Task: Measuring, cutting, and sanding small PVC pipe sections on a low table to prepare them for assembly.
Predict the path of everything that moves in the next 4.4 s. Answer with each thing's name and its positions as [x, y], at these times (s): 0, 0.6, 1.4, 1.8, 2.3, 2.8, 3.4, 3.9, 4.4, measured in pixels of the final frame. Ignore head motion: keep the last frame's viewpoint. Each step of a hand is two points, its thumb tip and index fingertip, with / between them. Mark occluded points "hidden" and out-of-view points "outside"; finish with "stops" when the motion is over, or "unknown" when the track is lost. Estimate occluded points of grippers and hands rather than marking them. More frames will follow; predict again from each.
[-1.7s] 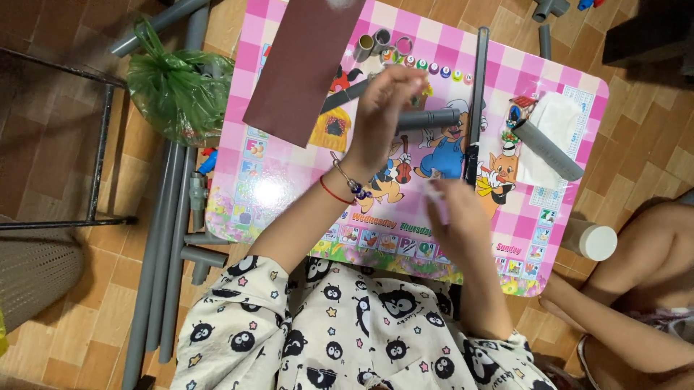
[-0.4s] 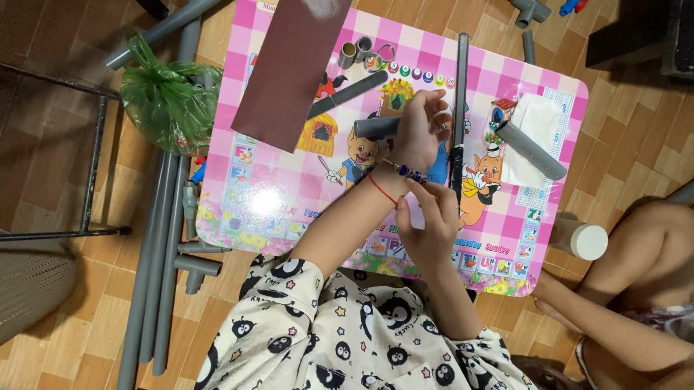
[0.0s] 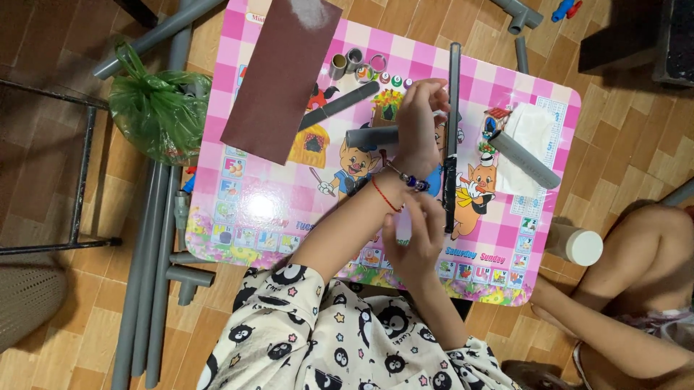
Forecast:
left hand: [434, 83]/[445, 80] [421, 81]/[431, 74] [409, 76]/[422, 71] [415, 77]/[428, 74] [414, 77]/[427, 76] [418, 80]/[431, 77] [416, 79]/[428, 77] [381, 52]/[390, 47] [383, 51]/[389, 51]
right hand: [390, 214]/[398, 195] [374, 223]/[387, 199] [382, 218]/[388, 198] [380, 225]/[382, 207] [380, 220]/[386, 204] [380, 220]/[390, 202] [372, 228]/[375, 214] [353, 206]/[362, 190] [353, 207]/[357, 190]

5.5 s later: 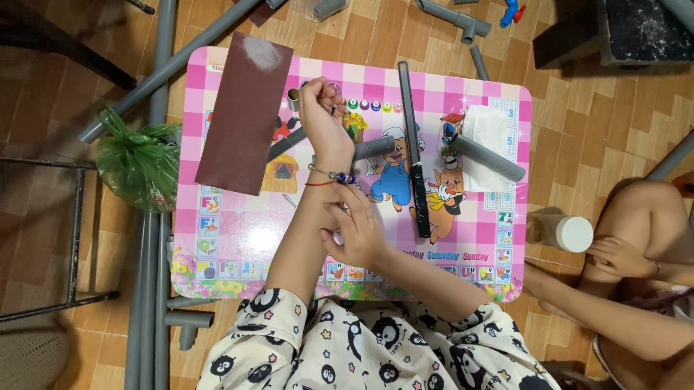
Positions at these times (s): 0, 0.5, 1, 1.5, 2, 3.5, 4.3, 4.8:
left hand: [319, 82]/[324, 81] [320, 83]/[325, 80] [317, 79]/[322, 79] [327, 81]/[332, 82] [332, 82]/[336, 83] stops
right hand: [321, 228]/[323, 202] [315, 241]/[314, 230] [321, 242]/[315, 227] [320, 245]/[316, 236] [327, 235]/[322, 228] [341, 219]/[333, 196] [355, 204]/[356, 188] [344, 223]/[344, 206]

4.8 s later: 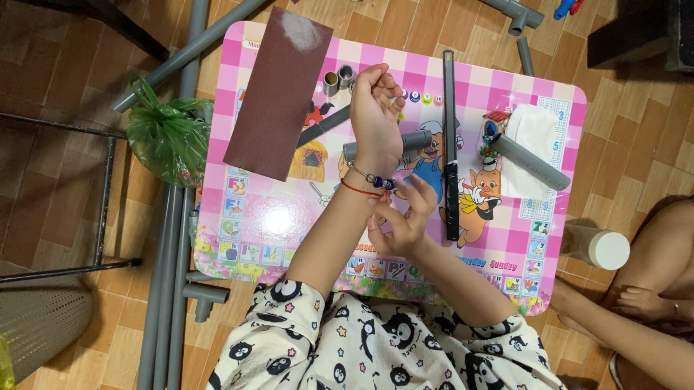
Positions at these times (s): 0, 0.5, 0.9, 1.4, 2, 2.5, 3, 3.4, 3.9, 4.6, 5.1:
left hand: [373, 72]/[383, 66] [374, 75]/[385, 66] [374, 75]/[386, 66] [371, 73]/[383, 64] [372, 74]/[384, 64] [381, 75]/[388, 65] [386, 72]/[396, 65] [400, 77]/[412, 70] [384, 71]/[395, 66] [372, 68]/[384, 60] [375, 74]/[387, 67]
right hand: [372, 216]/[373, 198] [371, 216]/[369, 196] [371, 216]/[373, 194] [371, 216]/[371, 202] [372, 216]/[364, 196] [372, 210]/[373, 191] [358, 225]/[358, 197] [374, 219]/[373, 199] [364, 218]/[363, 198] [365, 222]/[359, 211] [361, 231]/[362, 219]

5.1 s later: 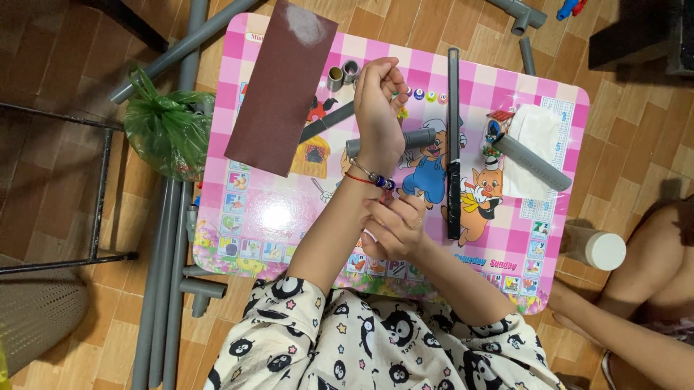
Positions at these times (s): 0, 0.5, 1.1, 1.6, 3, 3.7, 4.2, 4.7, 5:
small hacksaw with black handle: [453, 143] [453, 143] [453, 143] [453, 143] [458, 144] [430, 162] [434, 161] [434, 150] [433, 142]
left hand: [382, 67]/[395, 59] [381, 61]/[391, 56] [400, 66]/[418, 58] [383, 61]/[392, 55] [396, 153]/[408, 133] [395, 156]/[403, 145] [402, 155]/[402, 145] [407, 156]/[403, 151] [407, 158]/[402, 153]
right hand: [364, 228]/[365, 216] [362, 251]/[358, 238] [363, 237]/[352, 213] [384, 202]/[383, 195] [455, 216]/[463, 223] [439, 238]/[432, 232] [438, 231]/[436, 242] [433, 220]/[434, 232] [432, 218]/[434, 231]

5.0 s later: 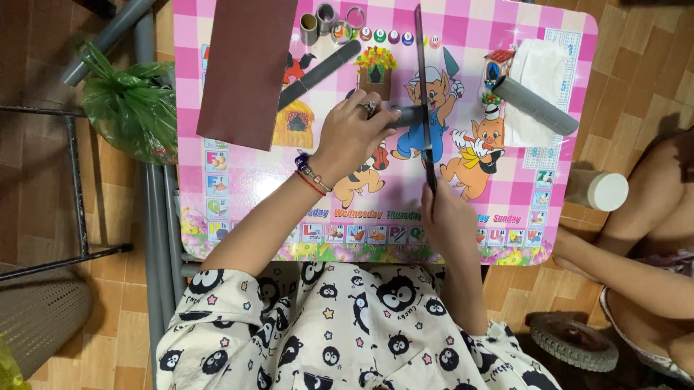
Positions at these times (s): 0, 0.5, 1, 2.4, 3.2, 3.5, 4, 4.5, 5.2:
small hacksaw with black handle: [425, 108] [423, 133] [423, 114] [425, 138] [435, 115] [437, 117] [446, 115] [445, 121] [445, 129]
short gray PVC pipe section: [393, 117] [391, 118] [386, 123] [399, 128] [414, 141] [409, 138] [408, 139] [401, 140] [393, 143]
left hand: [398, 129]/[392, 124] [394, 127]/[388, 122] [397, 132]/[391, 122] [400, 136]/[406, 116] [428, 167]/[430, 116] [435, 194]/[423, 115] [417, 155]/[439, 127] [418, 150]/[421, 140] [418, 199]/[420, 202]
right hand: [428, 192]/[432, 204] [426, 201]/[434, 214] [428, 184]/[432, 199] [432, 220]/[438, 214] [432, 198]/[438, 197] [433, 198]/[438, 198] [442, 199]/[435, 200] [434, 196]/[448, 175] [418, 202]/[418, 184]

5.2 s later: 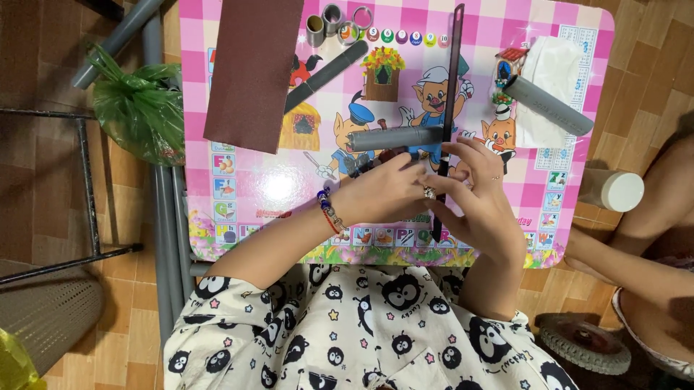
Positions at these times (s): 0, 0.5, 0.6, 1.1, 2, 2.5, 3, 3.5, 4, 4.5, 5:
left hand: [420, 194]/[422, 197] [427, 195]/[421, 185] [427, 197]/[417, 191] [424, 192]/[415, 195] [431, 169]/[423, 162] [430, 167]/[445, 152] [428, 185]/[427, 182] [424, 165]/[433, 125] [410, 154]/[418, 113] [412, 152]/[423, 111] [411, 148]/[423, 111]
right hand: [419, 196]/[419, 178] [421, 191]/[427, 180] [419, 191]/[427, 170] [415, 182]/[421, 183] [429, 177]/[432, 191] [456, 167]/[462, 156] [412, 183]/[411, 167] [443, 164]/[448, 147] [385, 378]/[390, 383] [343, 389]/[330, 388] [336, 378]/[314, 361]

